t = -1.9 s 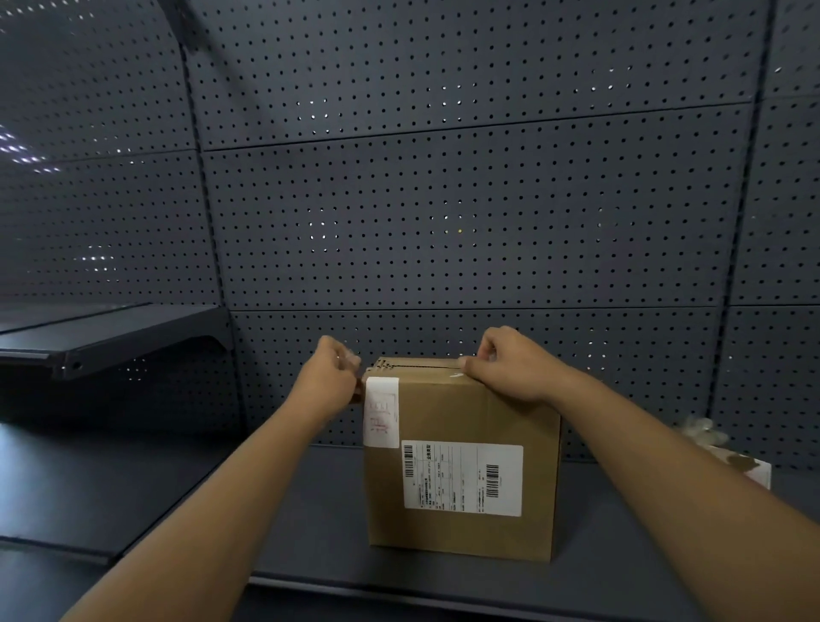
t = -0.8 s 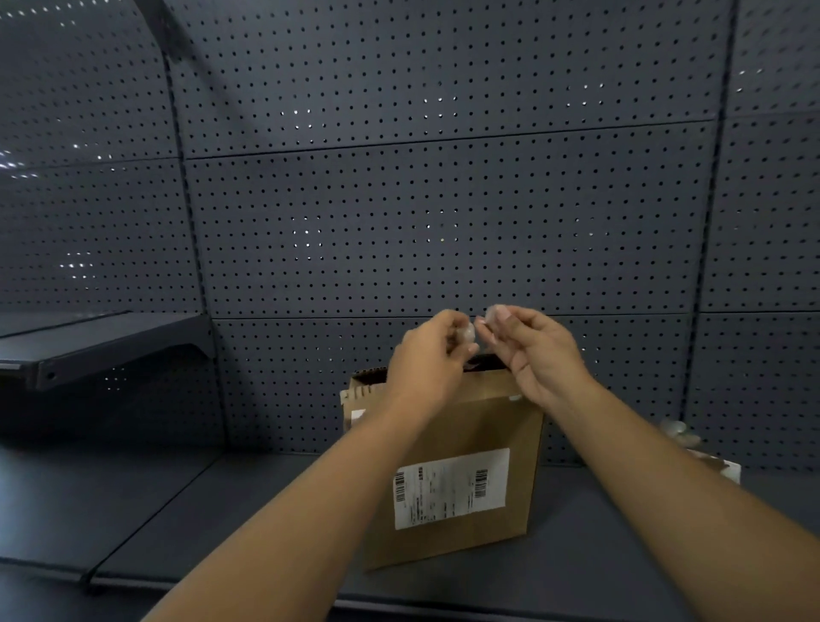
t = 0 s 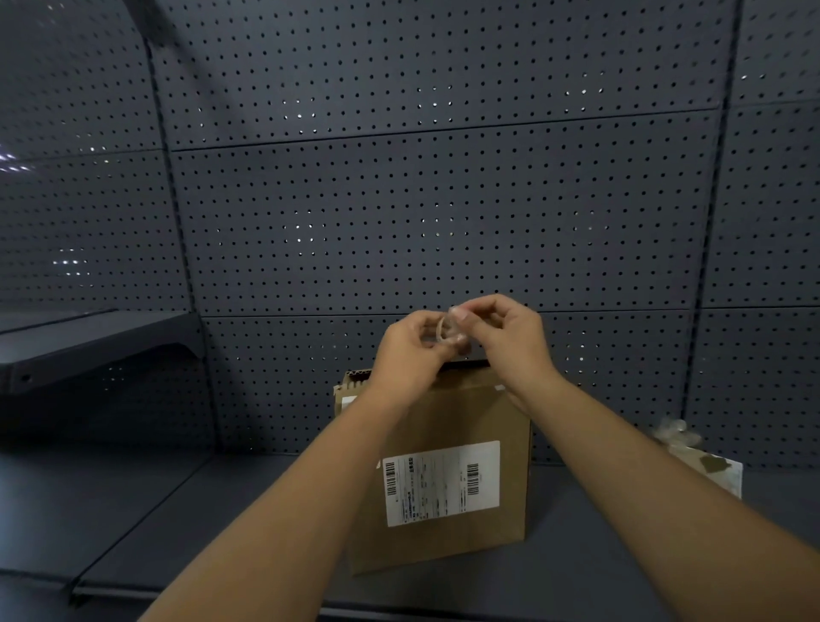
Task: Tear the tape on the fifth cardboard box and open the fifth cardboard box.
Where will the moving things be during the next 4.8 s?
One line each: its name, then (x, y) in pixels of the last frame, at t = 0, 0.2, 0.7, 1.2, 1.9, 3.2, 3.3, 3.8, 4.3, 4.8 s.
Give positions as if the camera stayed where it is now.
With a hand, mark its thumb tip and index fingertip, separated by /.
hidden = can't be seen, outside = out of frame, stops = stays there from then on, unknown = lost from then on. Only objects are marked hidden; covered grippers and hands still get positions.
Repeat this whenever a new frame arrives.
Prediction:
strip of clear packing tape: (448, 328) (450, 325) (456, 331) (462, 330) (508, 339) (585, 376) (611, 391) (696, 453) hidden hidden
left hand: (465, 337)/(455, 324) (458, 336)/(443, 322) (477, 357)/(455, 325) (455, 329)/(461, 317) (492, 357)/(482, 340) (493, 355)/(483, 343) (492, 356)/(484, 342) (495, 359)/(486, 348) stops
right hand: (461, 313)/(461, 313) (465, 316)/(453, 336) (459, 343)/(463, 326) (461, 325)/(464, 319) (522, 325)/(516, 323) (578, 375)/(598, 354) (607, 385)/(637, 376) (724, 468)/(722, 474) (692, 467)/(697, 476) (698, 465)/(715, 456)

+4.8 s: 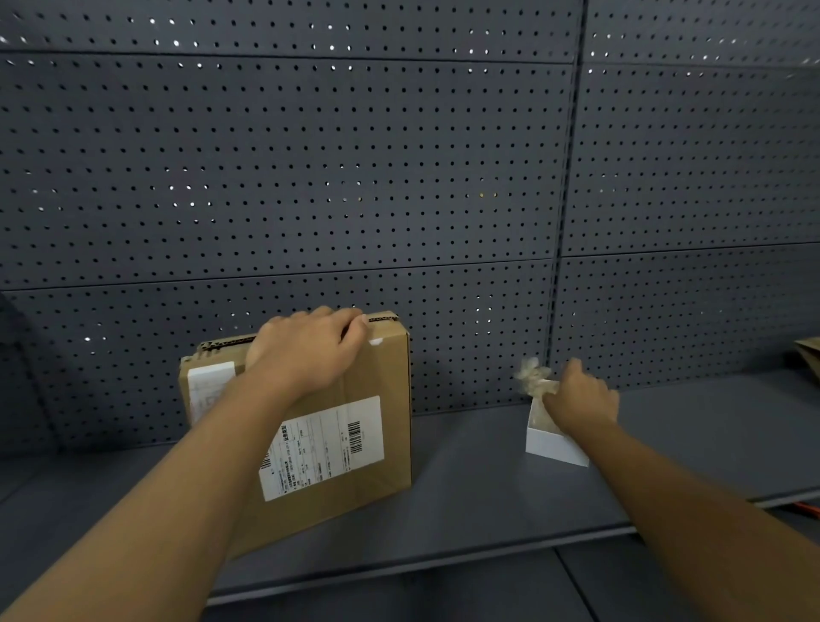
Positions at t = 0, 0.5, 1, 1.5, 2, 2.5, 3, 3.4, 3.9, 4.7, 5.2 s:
brown cardboard box with shipping label: (304, 428) (305, 430) (308, 428) (309, 434) (302, 425) (296, 414) (291, 405) (288, 401) (298, 395) (303, 399) (283, 406)
left hand: (364, 311)/(362, 308) (366, 313)/(363, 308) (356, 319)/(356, 309) (300, 336)/(315, 318) (297, 350)/(269, 317) (245, 396)/(245, 368) (247, 393)/(242, 370) (245, 402)/(236, 333) (243, 390)/(228, 306) (288, 374)/(280, 283) (384, 357)/(347, 243)
right hand: (556, 394)/(569, 384) (546, 378)/(567, 370) (401, 306)/(389, 305) (338, 350)/(342, 332) (325, 340)/(333, 306) (316, 372)/(340, 356) (316, 318)/(348, 342) (322, 358)/(371, 352) (340, 339)/(372, 302) (377, 370)/(369, 273) (345, 298)/(348, 324)

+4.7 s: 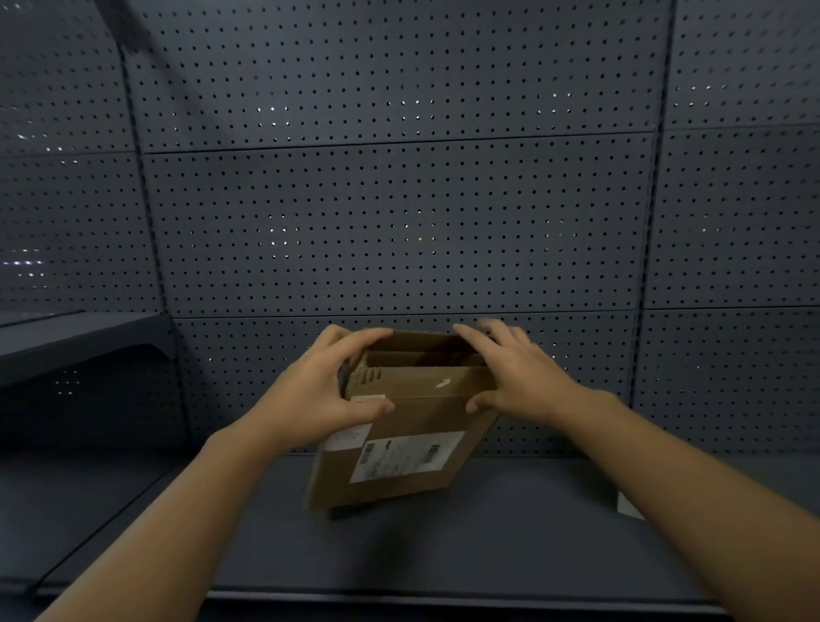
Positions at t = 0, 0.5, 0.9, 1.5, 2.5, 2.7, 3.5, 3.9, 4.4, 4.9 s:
brown cardboard box with shipping label: (404, 423) (395, 426) (459, 435) (456, 436) (451, 436) (451, 432) (457, 437) (455, 439) (463, 417) (450, 382)
left hand: (394, 401)/(391, 326) (474, 394)/(447, 295) (379, 378)/(362, 366) (383, 380)/(361, 401) (392, 367)/(368, 374) (388, 370)/(370, 368) (400, 516)/(399, 476) (398, 545)/(393, 512) (383, 468)/(373, 450) (375, 417)/(341, 381)
right hand: (461, 405)/(458, 319) (445, 341)/(444, 363) (544, 361)/(544, 372) (521, 362)/(511, 357) (447, 370)/(476, 359) (444, 364)/(473, 356) (422, 427)/(420, 356) (425, 425)/(424, 361) (439, 400)/(439, 365) (489, 369)/(485, 357)

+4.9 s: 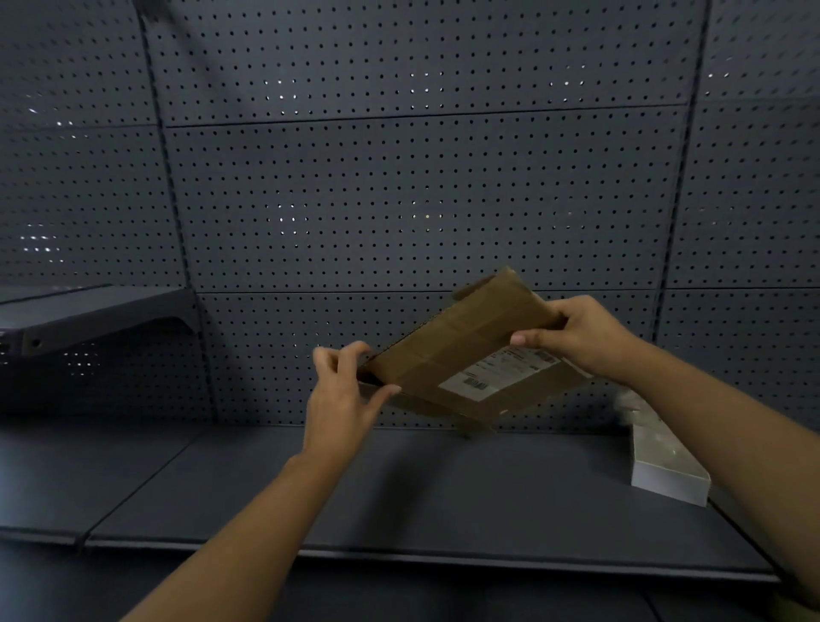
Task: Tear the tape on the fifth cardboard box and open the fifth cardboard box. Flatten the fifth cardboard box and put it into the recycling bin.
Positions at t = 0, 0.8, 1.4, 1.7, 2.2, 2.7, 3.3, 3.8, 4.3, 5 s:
brown cardboard box with shipping label: (474, 355) (489, 356) (498, 430) (477, 455) (486, 469) (532, 470) outside outside hidden outside
left hand: (399, 389)/(366, 353) (407, 331)/(412, 318) (424, 452)/(435, 413) (395, 426)/(393, 442) (414, 444)/(400, 461) (435, 416)/(426, 448) (699, 486)/(670, 510) outside outside outside
right hand: (515, 342)/(511, 331) (563, 317)/(562, 316) (579, 430)/(563, 432) (575, 459)/(565, 450) (557, 420)/(558, 443) (636, 420)/(625, 437) outside unknown

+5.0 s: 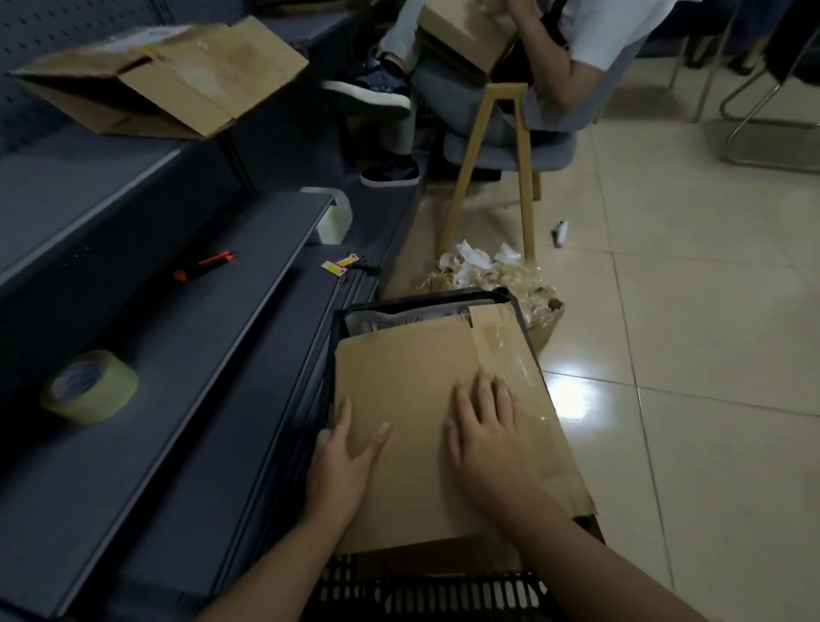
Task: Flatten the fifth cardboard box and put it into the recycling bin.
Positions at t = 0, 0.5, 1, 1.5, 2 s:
brown cardboard box with shipping label: (442, 430) (440, 447) (439, 466) stops
left hand: (384, 423)/(344, 394) (397, 444)/(372, 426) (430, 492)/(409, 465) (439, 473)/(415, 435) (440, 481)/(417, 441)
right hand: (452, 418)/(465, 387) (447, 449)/(463, 415) (440, 467)/(450, 429) (442, 467)/(451, 429) (443, 475)/(452, 436)

